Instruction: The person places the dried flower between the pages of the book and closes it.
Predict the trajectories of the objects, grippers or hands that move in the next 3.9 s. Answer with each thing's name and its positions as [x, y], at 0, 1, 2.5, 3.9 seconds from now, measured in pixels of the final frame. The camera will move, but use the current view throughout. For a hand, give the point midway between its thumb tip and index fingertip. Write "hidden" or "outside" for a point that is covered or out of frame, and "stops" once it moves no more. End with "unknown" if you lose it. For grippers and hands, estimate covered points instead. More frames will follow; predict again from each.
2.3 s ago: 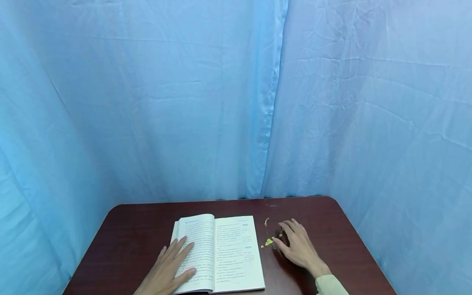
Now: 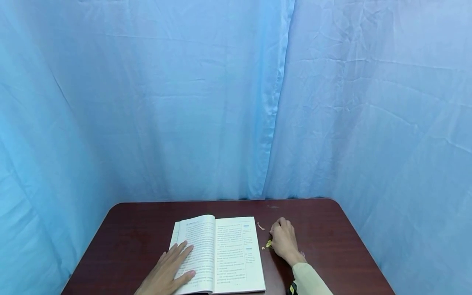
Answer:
pale dried flower with curved stem: [263, 229] hidden [231, 249] [231, 249]
right hand: [276, 232] [270, 237] [245, 241] [250, 224]

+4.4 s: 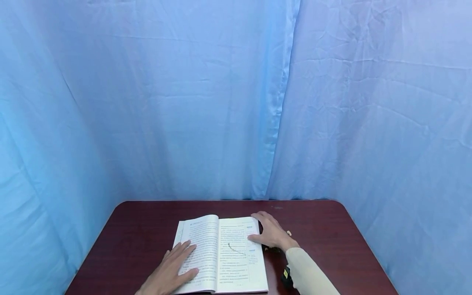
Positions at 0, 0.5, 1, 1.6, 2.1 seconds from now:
right hand: [254, 224] [254, 217] [257, 217] [254, 228] [249, 238]

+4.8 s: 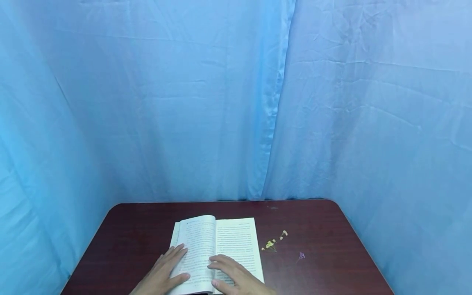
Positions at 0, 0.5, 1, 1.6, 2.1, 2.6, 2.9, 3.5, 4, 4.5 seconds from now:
right hand: [215, 271] [226, 261] [233, 253] [239, 246] [242, 239] [244, 237] [249, 235] [267, 232] [277, 238] [279, 239]

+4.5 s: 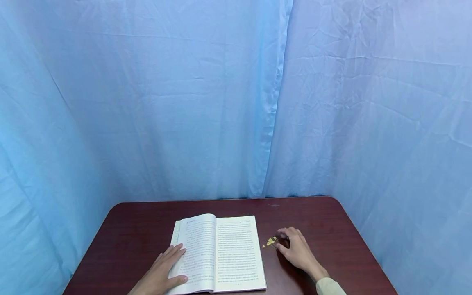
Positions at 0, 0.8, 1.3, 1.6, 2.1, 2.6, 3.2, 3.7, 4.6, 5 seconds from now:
small yellow dried flower: [282, 236] [285, 238] [285, 238] [285, 239] [287, 238] [287, 238] [274, 238] [254, 239] [232, 248] [232, 248]
right hand: [280, 237] [289, 242] [292, 239] [291, 235] [293, 234] [293, 235] [281, 235] [260, 235] [240, 240] [247, 233]

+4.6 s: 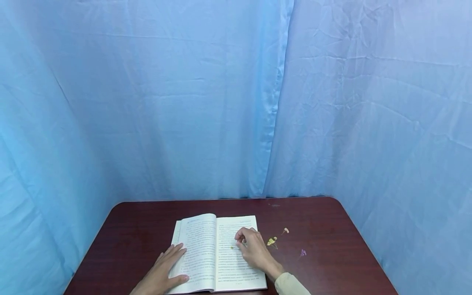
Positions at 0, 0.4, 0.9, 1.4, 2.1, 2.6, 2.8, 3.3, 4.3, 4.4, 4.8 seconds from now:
right hand: [241, 240] [247, 232] [251, 227] [253, 222] stops

